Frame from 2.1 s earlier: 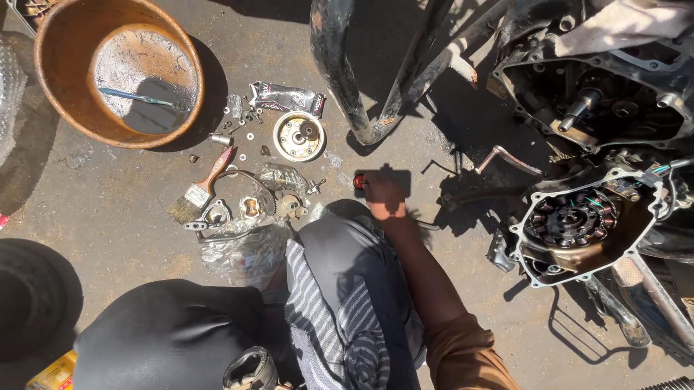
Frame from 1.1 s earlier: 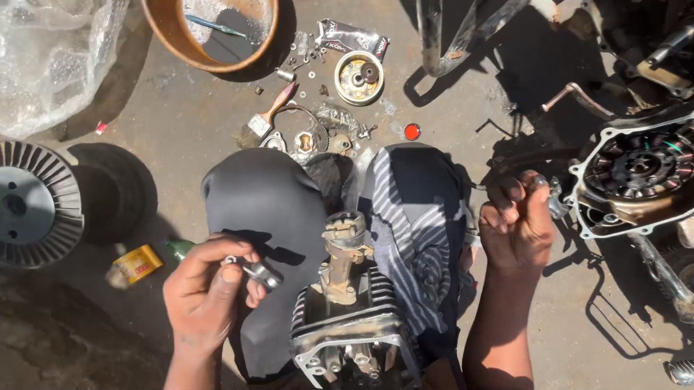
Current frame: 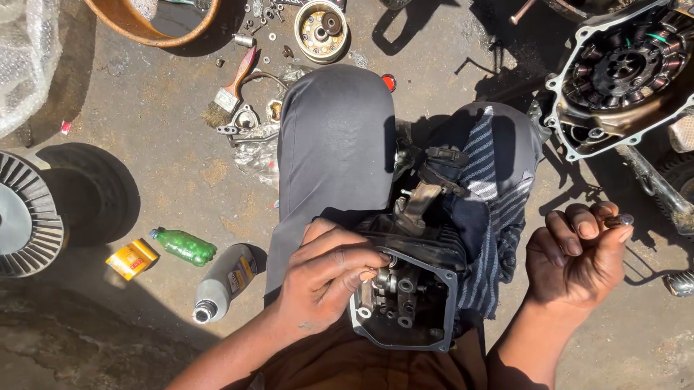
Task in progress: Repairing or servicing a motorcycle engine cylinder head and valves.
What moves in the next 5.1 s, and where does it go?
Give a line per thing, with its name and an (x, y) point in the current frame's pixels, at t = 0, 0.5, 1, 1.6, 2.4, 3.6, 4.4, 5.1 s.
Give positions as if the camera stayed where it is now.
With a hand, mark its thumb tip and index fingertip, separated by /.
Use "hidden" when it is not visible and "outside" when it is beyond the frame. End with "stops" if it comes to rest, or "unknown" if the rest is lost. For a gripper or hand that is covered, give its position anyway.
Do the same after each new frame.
short steel rocker shaft: (618, 221) (601, 213) (603, 211) (597, 204) (597, 213) (509, 293) (484, 294) (477, 283)
left hand: (370, 272)/(380, 265) (399, 277)/(394, 263) (400, 287)/(395, 267) (395, 305)/(394, 265) (384, 300)/(396, 267) (396, 298)/(391, 285) (397, 294)/(397, 276) (398, 300)/(396, 271)
right hand: (629, 233)/(604, 229) (612, 227)/(589, 224) (612, 228)/(592, 224) (607, 220)/(585, 220) (609, 228)/(588, 227) (524, 300)/(519, 290) (499, 301)/(501, 285) (485, 290)/(491, 275)

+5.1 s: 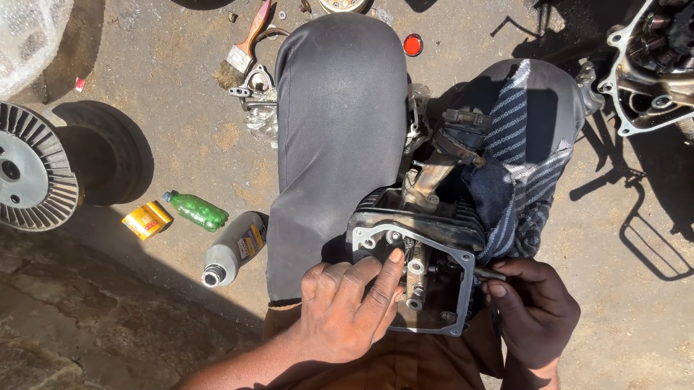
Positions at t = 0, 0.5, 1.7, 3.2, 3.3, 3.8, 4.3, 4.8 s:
engine cylinder head with intake pipe: (416, 255) (408, 254) (399, 251) (412, 250) stops
short steel rocker shaft: (487, 273) (489, 268) (483, 263) (470, 265) (465, 265) (452, 265) (445, 266) (445, 266)
left hand: (399, 286)/(396, 256) (397, 289)/(385, 253) (376, 295)/(384, 256) (376, 283)/(383, 250) (377, 284)/(384, 251) (380, 284)/(381, 257) (376, 286)/(373, 267) (377, 288)/(374, 268)
right hand: (495, 281)/(502, 265) (498, 275)/(505, 258) (491, 268)/(497, 255) (484, 268)/(496, 255) (483, 268)/(494, 257) (471, 268)/(486, 265) (460, 267)/(472, 264) (460, 266)/(468, 261)

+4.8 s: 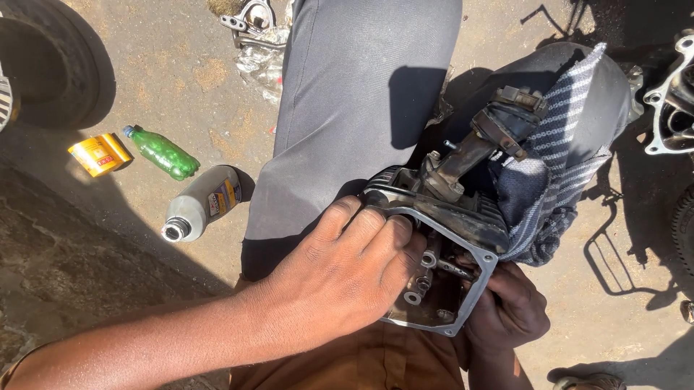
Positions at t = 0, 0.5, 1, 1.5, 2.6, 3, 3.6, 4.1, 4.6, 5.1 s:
engine cylinder head with intake pipe: (434, 247) (433, 246) (433, 246) (429, 247) (429, 244) (427, 247) (432, 251) (431, 261) stops
short steel rocker shaft: (454, 269) (454, 267) (452, 265) (448, 266) (443, 263) (438, 266) (446, 270) (445, 275) (441, 275) (438, 273)
left hand: (391, 279)/(391, 257) (388, 283)/(388, 260) (388, 283)/(394, 254) (385, 281)/(399, 245) (382, 278)/(394, 242) (385, 276)/(397, 243) (389, 273)/(412, 233) (388, 271)/(415, 228) (396, 256)/(416, 228) (392, 251)/(412, 230)
right hand: (472, 272)/(481, 268) (470, 267)/(474, 269) (473, 282)/(477, 272) (468, 288)/(469, 272) (448, 339)/(454, 270) (444, 336)/(451, 269) (456, 350)/(457, 277) (451, 349)/(450, 284) (452, 354)/(446, 293) (447, 342)/(445, 288)

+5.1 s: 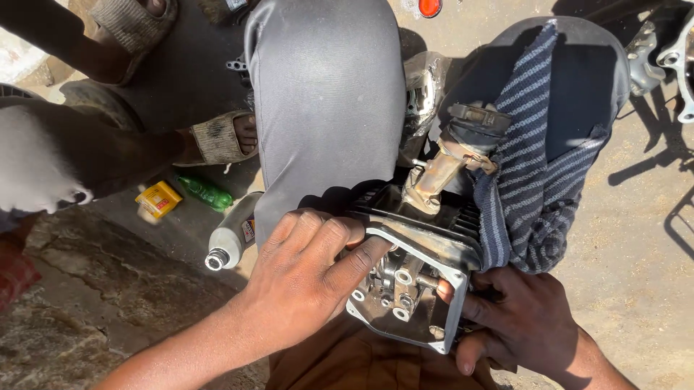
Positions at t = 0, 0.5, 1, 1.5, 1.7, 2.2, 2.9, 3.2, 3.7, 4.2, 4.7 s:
engine cylinder head with intake pipe: (414, 268) (412, 263) (407, 266) (411, 270) (412, 269) (411, 278) (420, 274) (419, 273) (432, 271) (436, 270) (403, 279)
short steel rocker shaft: (428, 282) (432, 280) (417, 284) (420, 285) (423, 284) (416, 297) (424, 286) stops
left hand: (366, 269)/(382, 245) (351, 273)/(368, 244) (354, 267)/(364, 243) (360, 265)/(373, 240) (363, 261)/(377, 243) (376, 288)/(372, 249) (358, 294)/(371, 248) (353, 294)/(369, 247) (356, 298)/(364, 268) (361, 289)/(350, 272) (352, 308)/(359, 278)
right hand: (455, 351)/(448, 293) (454, 350)/(454, 286) (446, 366)/(443, 290) (444, 370)/(439, 292) (452, 374)/(442, 292) (442, 332)/(442, 294) (456, 276)/(470, 267) (466, 286)/(472, 267) (499, 278)/(501, 268) (501, 274)/(537, 236) (449, 346)/(450, 299)

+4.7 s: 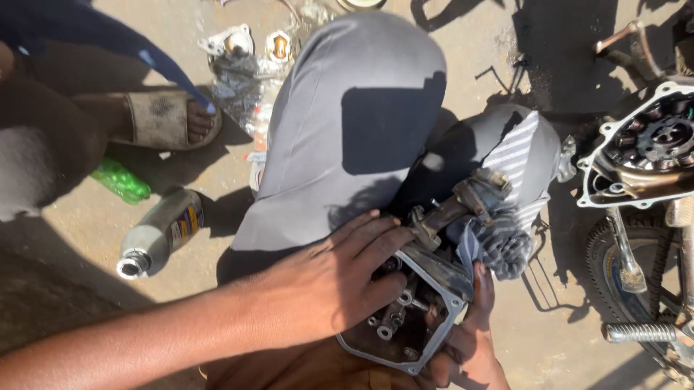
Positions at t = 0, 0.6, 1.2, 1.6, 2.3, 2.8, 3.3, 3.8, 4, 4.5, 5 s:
engine cylinder head with intake pipe: (412, 292) (314, 267) (434, 302) (425, 289) (421, 287) (424, 287) (416, 287) (420, 289) (421, 290) (419, 283) (414, 282)
short steel rocker shaft: (421, 305) (421, 305) (421, 305) (421, 305) (421, 305) (424, 294) (408, 290) (413, 294) (426, 296) (442, 289) (416, 286)
tubular steel socket wrench: hidden hidden (472, 299) (511, 340) (491, 336) (497, 342) (479, 338) (495, 346) (507, 346) (525, 342) (488, 330)
left hand: (377, 311)/(386, 285) (290, 259)/(302, 211) (410, 308)/(413, 273) (401, 301)/(406, 269) (396, 298)/(404, 265) (392, 296)/(403, 264) (386, 295)/(400, 262) (385, 296)/(400, 260) stops
right hand: (439, 356)/(432, 317) (473, 301)/(464, 296) (474, 297)/(480, 302) (546, 354)/(569, 353) (536, 348)/(556, 353) (533, 355)/(550, 365) (521, 360)/(540, 364) (521, 355)/(534, 362) (526, 347)/(546, 345) (541, 364)/(565, 348) (536, 348)/(552, 345)

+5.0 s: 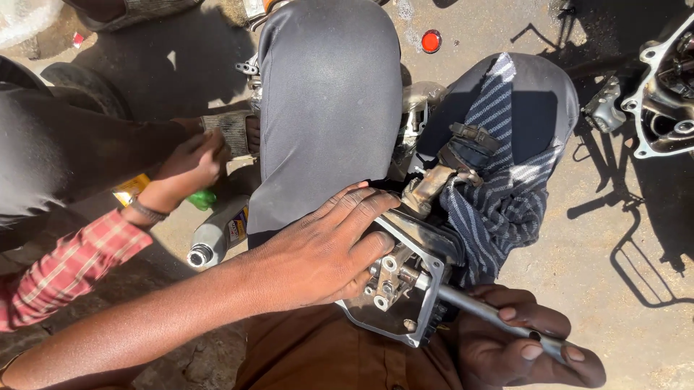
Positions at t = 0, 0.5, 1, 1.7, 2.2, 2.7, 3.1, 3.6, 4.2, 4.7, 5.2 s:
engine cylinder head with intake pipe: (401, 269) (401, 273) (402, 266) (402, 266) (401, 267) (396, 266) (391, 272) (394, 265) (413, 244) (417, 252) (389, 255)
short steel rocker shaft: (408, 273) (408, 279) (418, 272) (420, 272) (402, 278) (400, 275) (400, 275) (400, 275) (421, 257) (404, 263) (403, 267)
tubular steel socket wrench: (496, 315) (506, 322) (523, 317) (520, 310) (504, 312) (572, 315) hidden hidden hidden hidden hidden
left hand: (372, 282)/(381, 245) (364, 279)/(377, 244) (361, 278)/(384, 238) (364, 278)/(376, 239) (368, 272)/(383, 236) (366, 273)/(378, 236) (371, 262)/(381, 243) (358, 280)/(368, 248) (334, 310)/(330, 274) (353, 311)/(372, 253) (361, 310)/(380, 257)
right hand: (554, 333)/(569, 329) (544, 323)/(562, 326) (542, 325)/(554, 319) (598, 336)/(635, 330) (530, 318)/(532, 308) (626, 325)/(655, 311) (531, 253)/(534, 244) (497, 298)/(512, 280) (476, 294)/(483, 257) (459, 296)/(472, 257) (526, 307)/(523, 277)

